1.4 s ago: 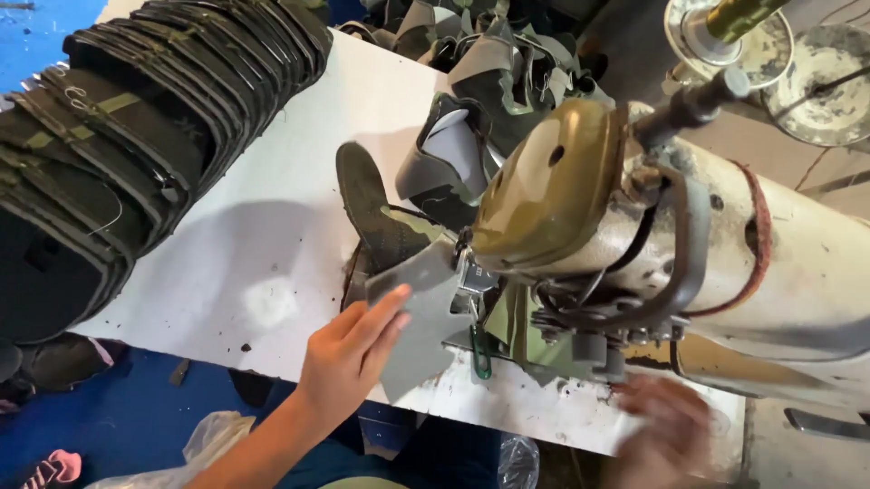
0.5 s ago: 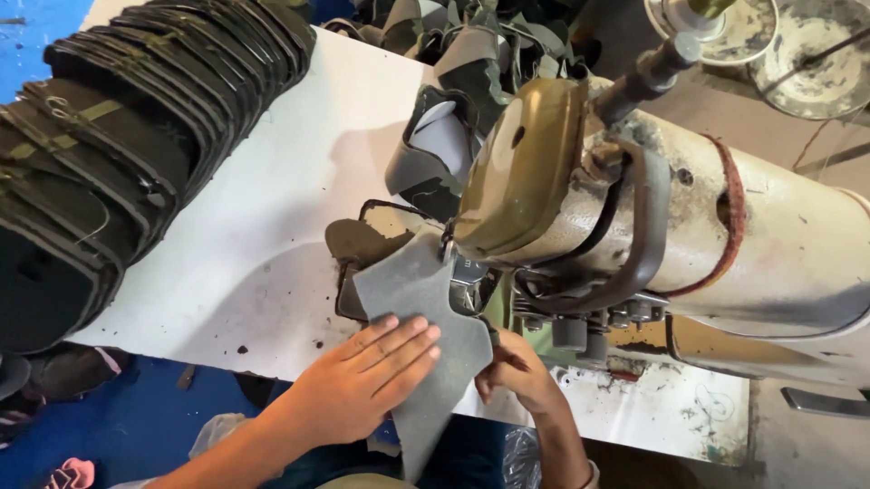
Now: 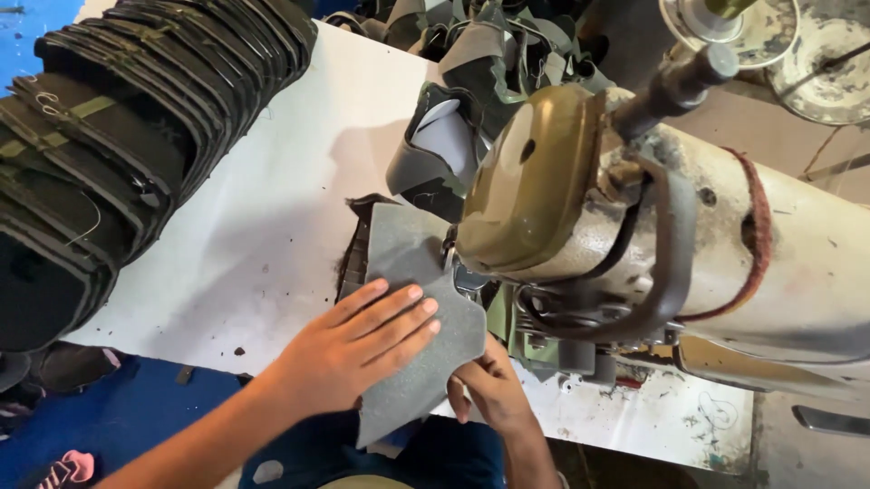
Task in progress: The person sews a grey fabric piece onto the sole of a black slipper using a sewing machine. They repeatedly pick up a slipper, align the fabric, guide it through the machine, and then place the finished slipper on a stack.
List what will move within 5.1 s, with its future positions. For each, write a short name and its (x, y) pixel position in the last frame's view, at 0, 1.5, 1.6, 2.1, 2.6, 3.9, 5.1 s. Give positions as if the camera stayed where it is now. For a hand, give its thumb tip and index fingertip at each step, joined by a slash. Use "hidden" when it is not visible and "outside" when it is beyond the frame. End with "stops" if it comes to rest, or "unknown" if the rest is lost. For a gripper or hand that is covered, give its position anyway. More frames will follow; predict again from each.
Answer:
black slipper upper: (360, 251) (377, 235) (370, 232) (385, 214) hidden (328, 284) (348, 255)
grey fabric piece: (415, 312) (414, 257) (415, 261) (412, 255) (401, 225) (383, 258) (408, 251)
left hand: (392, 350)/(432, 317) (422, 330)/(415, 295) (417, 350)/(426, 320) (397, 325)/(422, 299) (400, 287)/(416, 273) (404, 335)/(422, 280) (412, 325)/(427, 294)
right hand: (453, 365)/(439, 342) (439, 298)/(418, 313) (440, 302)/(420, 311) (367, 356)/(359, 320) (368, 317)/(356, 311) (403, 338)/(406, 320) (417, 336)/(436, 300)

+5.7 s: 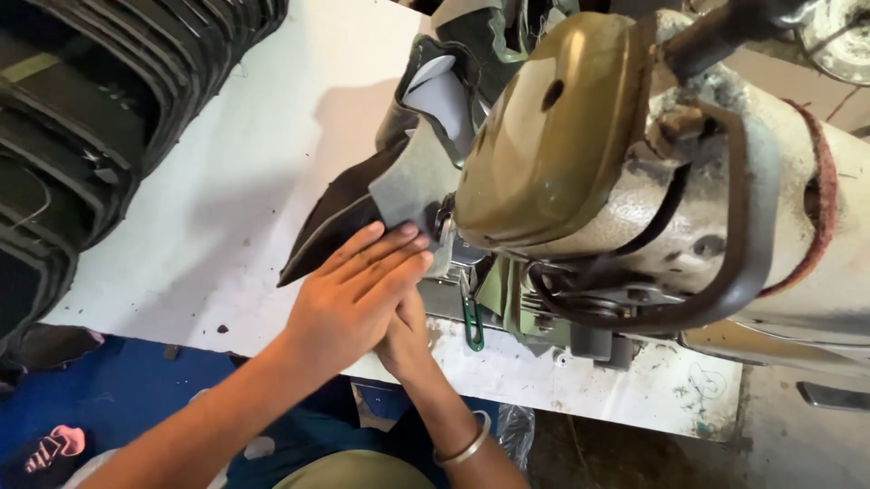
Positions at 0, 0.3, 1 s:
black slipper upper: (337, 217) (327, 225) (365, 251)
grey fabric piece: (415, 190) (421, 176) (396, 204)
left hand: (402, 278)/(423, 250) (407, 264)/(432, 236) (427, 285)/(436, 255)
right hand: (385, 290)/(379, 261) (371, 274)/(356, 269) (417, 315)/(402, 312)

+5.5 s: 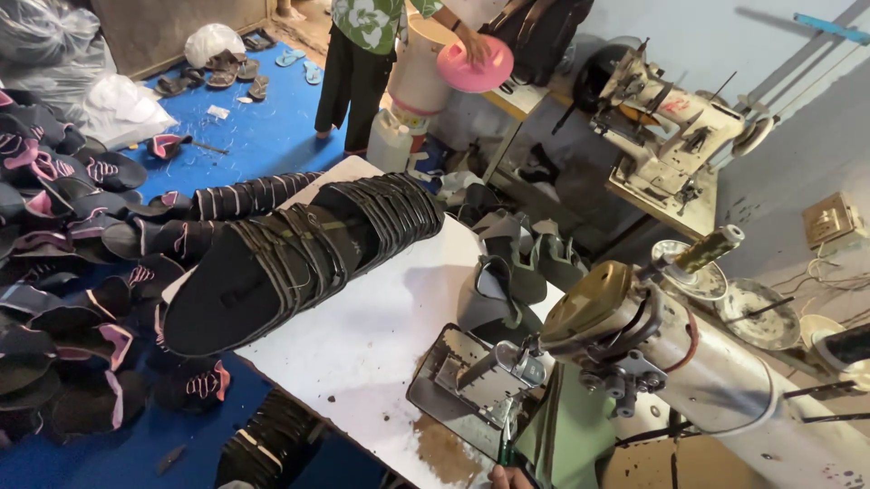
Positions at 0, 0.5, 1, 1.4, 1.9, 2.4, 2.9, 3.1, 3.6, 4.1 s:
green thread snips: hidden (510, 436) (503, 434) (497, 431) (494, 429) (493, 429) (494, 430) (493, 423) (499, 436) (499, 436)
stack of green-grey fabric pieces: (571, 428) (571, 428) (571, 428) (571, 428) (571, 428) (571, 428) (571, 428) (571, 428) (571, 428) (560, 398)

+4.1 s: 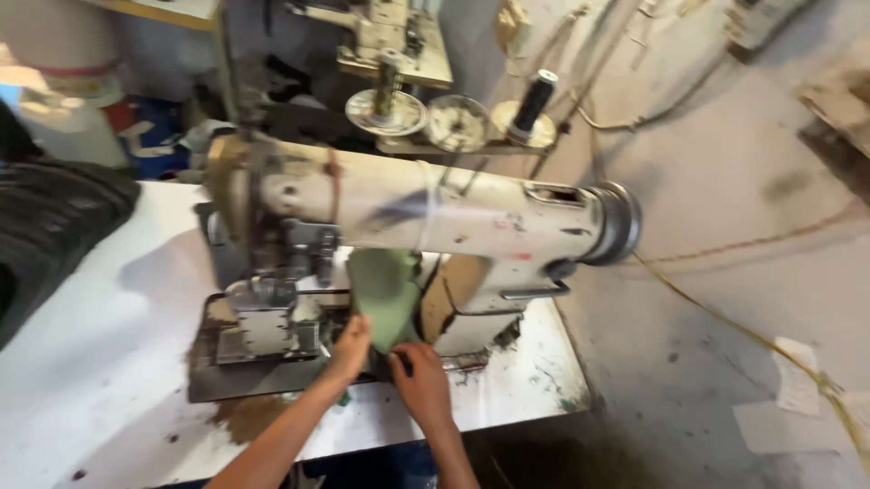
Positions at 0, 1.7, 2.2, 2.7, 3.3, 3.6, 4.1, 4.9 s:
black slipper upper: outside outside outside (107, 419) (171, 416) (158, 403) (181, 414) (190, 375)
grey fabric piece: (390, 364) (364, 395) (372, 414) (381, 435) (337, 461) (279, 487) outside (237, 462)
stack of green-grey fabric pieces: (383, 299) (349, 315) stops
left hand: (369, 321)/(369, 321) (1, 415)/outside outside (134, 433)/(137, 408) (194, 455)/(212, 421) (226, 467)/(224, 439) (208, 484)/(240, 464) (226, 438)/(235, 417)
right hand: (392, 361)/(403, 349) (380, 383)/(382, 369) unknown

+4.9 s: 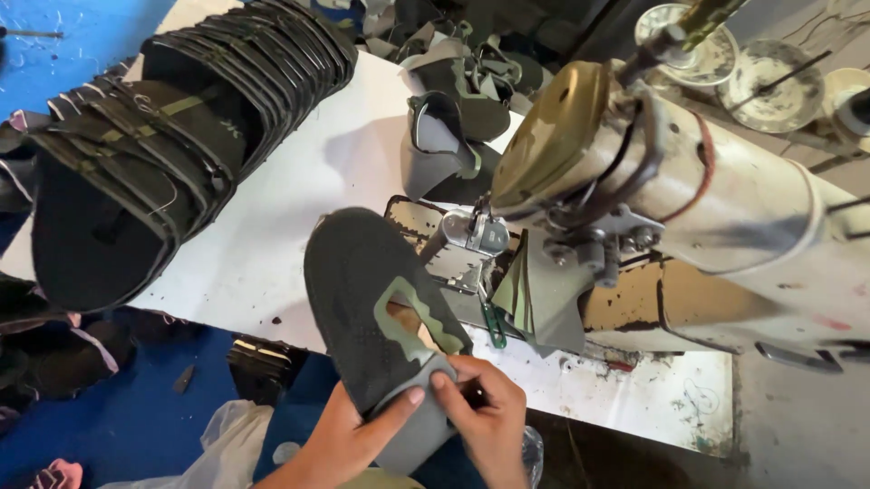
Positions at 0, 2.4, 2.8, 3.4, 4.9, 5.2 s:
black slipper upper: (378, 306) (391, 204) (402, 196) (400, 210) (392, 208) (416, 242)
grey fabric piece: (419, 418) (452, 284) (446, 260) (433, 283) (421, 247) (427, 222)
left hand: (414, 393)/(419, 369) (444, 256)/(444, 239) (438, 261)/(414, 234) (418, 278)/(418, 240) (388, 305)/(417, 277) (420, 264)/(412, 243)

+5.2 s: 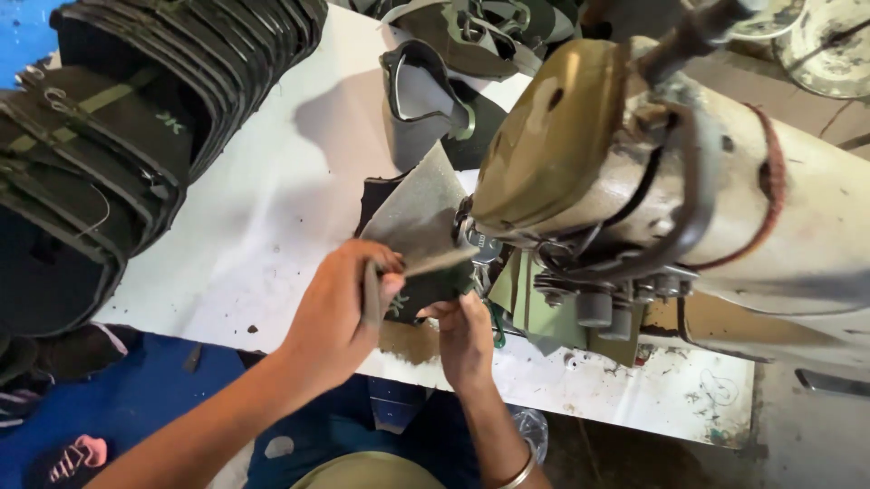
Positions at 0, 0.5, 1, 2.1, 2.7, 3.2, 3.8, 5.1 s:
black slipper upper: (401, 258) (383, 211) (381, 185) hidden (342, 251) (353, 282) (362, 234) (349, 225)
grey fabric piece: (415, 231) (424, 246) (411, 228) (395, 219) (395, 222) (408, 273) (418, 228) (419, 174)
left hand: (401, 297)/(391, 270) (418, 319)/(439, 281) (405, 280)/(419, 260) (418, 286)/(437, 256) (420, 292)/(439, 248) (435, 339)/(446, 307) (424, 292)/(442, 268) (418, 250)/(430, 236)
right hand: (474, 296)/(447, 284) (438, 283)/(423, 281) (357, 326)/(347, 300) (403, 322)/(392, 317) (403, 323)/(407, 302) (464, 314)/(464, 289) (423, 314)/(444, 279) (388, 274)/(378, 264)

